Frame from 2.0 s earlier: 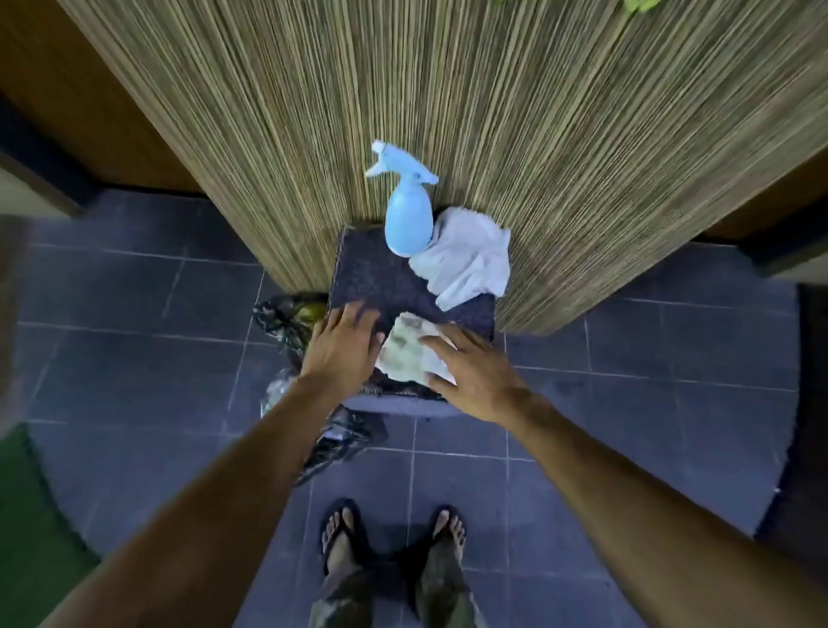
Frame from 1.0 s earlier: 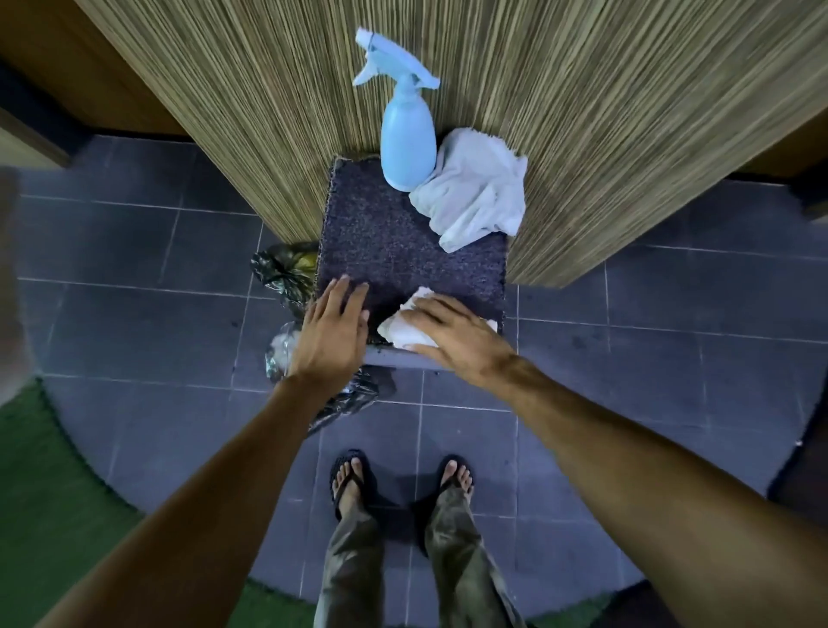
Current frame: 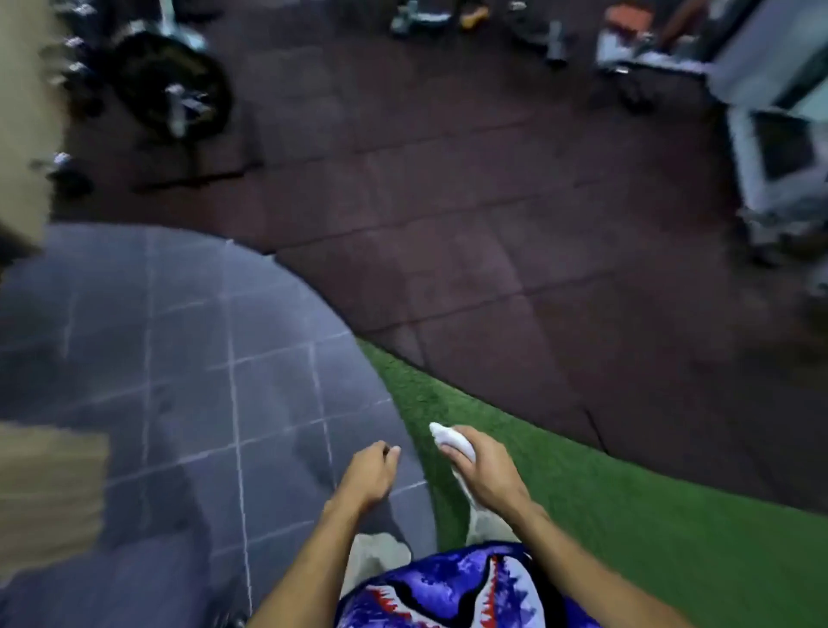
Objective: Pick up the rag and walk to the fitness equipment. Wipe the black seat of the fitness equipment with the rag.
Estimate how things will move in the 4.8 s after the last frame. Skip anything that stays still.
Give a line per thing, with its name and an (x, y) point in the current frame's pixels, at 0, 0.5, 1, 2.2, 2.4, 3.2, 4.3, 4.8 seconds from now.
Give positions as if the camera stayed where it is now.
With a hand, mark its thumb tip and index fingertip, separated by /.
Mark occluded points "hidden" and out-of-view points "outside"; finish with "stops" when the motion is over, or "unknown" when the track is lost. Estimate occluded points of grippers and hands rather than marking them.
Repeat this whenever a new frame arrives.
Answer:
folded white rag: (454, 447) (793, 509) outside outside outside outside outside outside
left hand: (395, 449)/(391, 470) (724, 451)/(696, 457) outside outside outside outside outside outside
right hand: (439, 447)/(441, 440) (793, 480)/(780, 473) outside outside outside outside outside outside

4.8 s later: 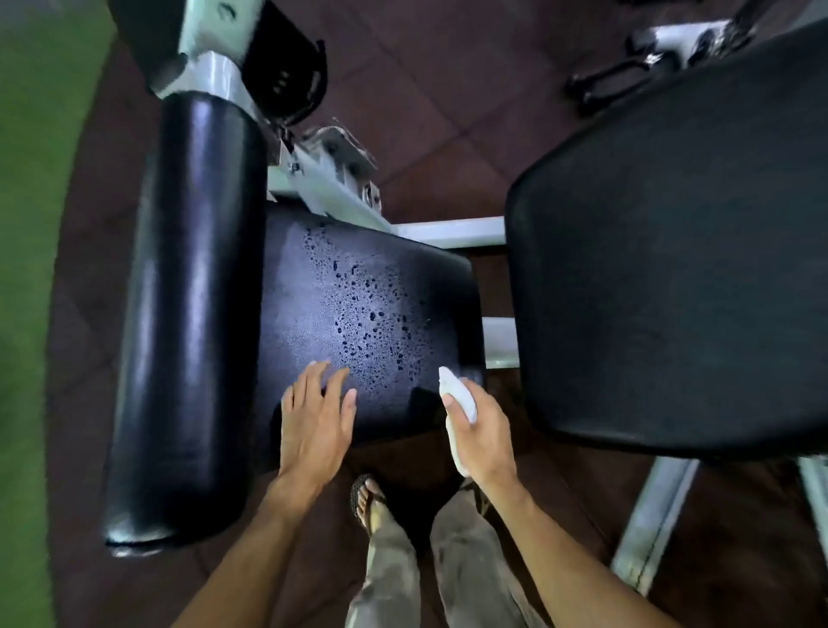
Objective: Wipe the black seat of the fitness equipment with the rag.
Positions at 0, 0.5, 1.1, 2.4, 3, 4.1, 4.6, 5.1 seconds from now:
folded white rag: (457, 408) (424, 350) (438, 288) (436, 284) (429, 307) (327, 277) (375, 278) (422, 317)
left hand: (350, 393)/(344, 379) (338, 366)/(319, 334) stops
right hand: (448, 397)/(450, 384) (396, 341)/(410, 323) (420, 271)/(430, 262) (415, 270)/(422, 260) (409, 303)/(412, 288) (309, 292)/(302, 271) (353, 274)/(356, 259) (401, 311)/(405, 298)

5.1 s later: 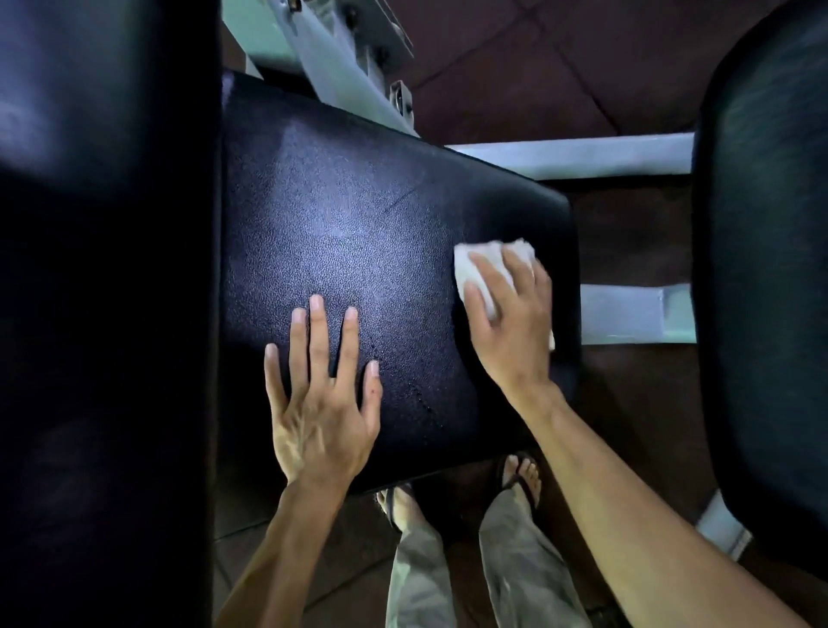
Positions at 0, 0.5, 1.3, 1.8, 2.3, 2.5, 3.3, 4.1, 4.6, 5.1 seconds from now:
folded white rag: (501, 290) (444, 358) (318, 403) (412, 421) (443, 296) (359, 382) (339, 281) (476, 360) (488, 382) (474, 220)
left hand: (366, 366)/(344, 316) (372, 364)/(344, 314) (358, 410)/(349, 373) (436, 454)/(445, 420) (478, 316)/(477, 287) (398, 394)/(392, 356) (390, 272)/(365, 246) (494, 365)/(482, 315) (364, 340)/(328, 293) (375, 341)/(333, 293)
right hand: (469, 280)/(473, 257) (468, 353)/(469, 314) (530, 349)/(546, 309) (529, 350)/(545, 310) (530, 351)/(548, 311) (530, 350)/(546, 312) (530, 352)/(547, 312) (540, 350)/(551, 312) (460, 393)/(487, 354) (443, 207)/(470, 188)

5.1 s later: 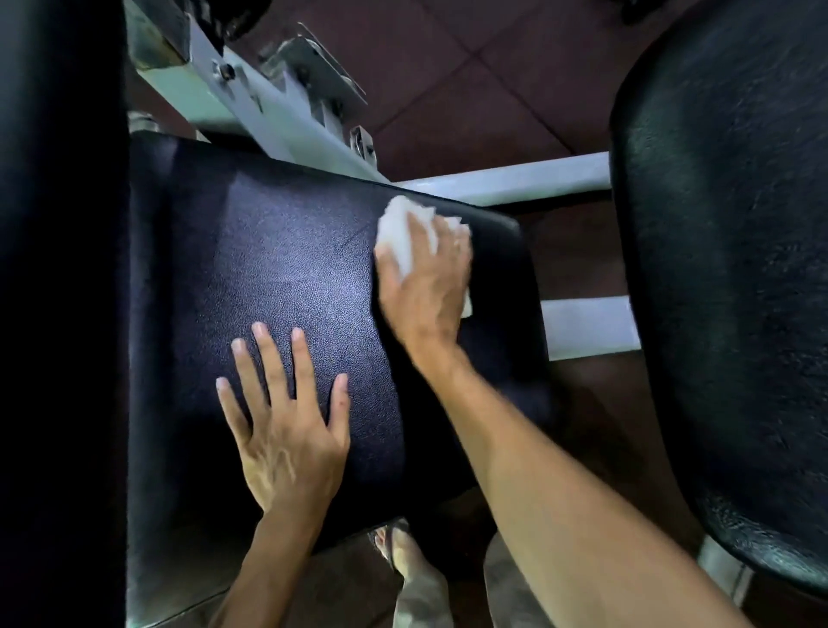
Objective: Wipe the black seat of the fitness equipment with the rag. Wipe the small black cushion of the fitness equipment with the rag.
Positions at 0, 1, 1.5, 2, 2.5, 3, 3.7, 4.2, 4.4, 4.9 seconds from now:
folded white rag: (423, 251) (492, 327) (444, 380) (452, 375) outside outside hidden hidden hidden hidden
left hand: (334, 382)/(287, 338) (324, 382)/(285, 337) (323, 380)/(286, 339) (326, 389)/(294, 348) outside outside unknown
right hand: (390, 242)/(417, 222) (467, 326)/(483, 297) (420, 410)/(425, 357) (426, 392)/(427, 356) outside outside unknown

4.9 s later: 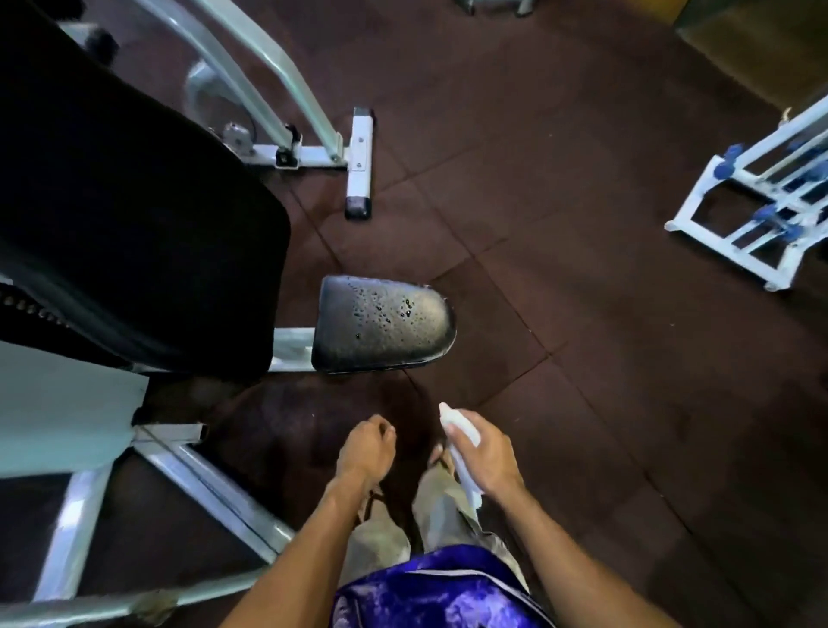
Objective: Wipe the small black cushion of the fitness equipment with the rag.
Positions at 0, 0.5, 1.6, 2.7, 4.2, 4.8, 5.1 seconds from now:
folded white rag: (461, 447) (440, 335) (408, 297) (422, 302) (370, 332) (374, 342) (356, 298)
left hand: (390, 429)/(391, 435) (372, 333)/(372, 333) (352, 319)/(345, 298) (352, 322)/(344, 299) (381, 341)/(379, 323) (381, 354)/(385, 333) (371, 301)/(366, 289)
right hand: (450, 426)/(448, 416) (431, 320)/(429, 317) (388, 294)/(394, 281) (401, 299)/(407, 285) (418, 317)/(424, 298) stops

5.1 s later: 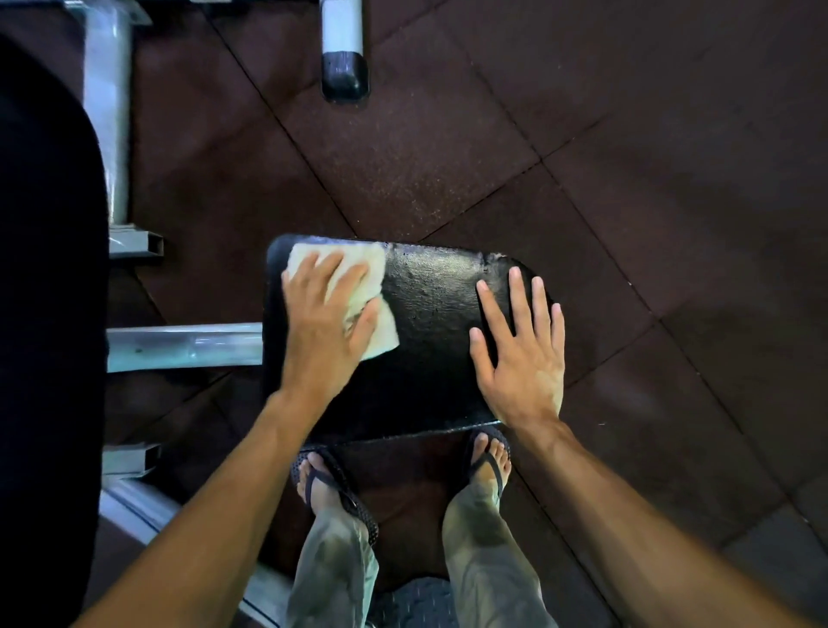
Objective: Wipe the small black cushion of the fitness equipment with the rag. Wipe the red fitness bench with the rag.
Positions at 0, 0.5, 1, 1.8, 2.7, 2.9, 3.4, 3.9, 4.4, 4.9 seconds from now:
folded white rag: (342, 297) (423, 359) (476, 374) (504, 306) (477, 341) (477, 341) outside outside outside outside
left hand: (374, 303)/(362, 272) (394, 349)/(376, 300) (345, 342)/(327, 298) (350, 344)/(327, 297) (346, 342)/(328, 298) (352, 378)/(335, 335) outside outside outside outside
right hand: (480, 330)/(490, 284) (482, 339)/(492, 296) (443, 399)/(458, 348) (465, 303)/(488, 270) (441, 351)/(449, 312) (448, 368)/(455, 325) outside outside outside outside

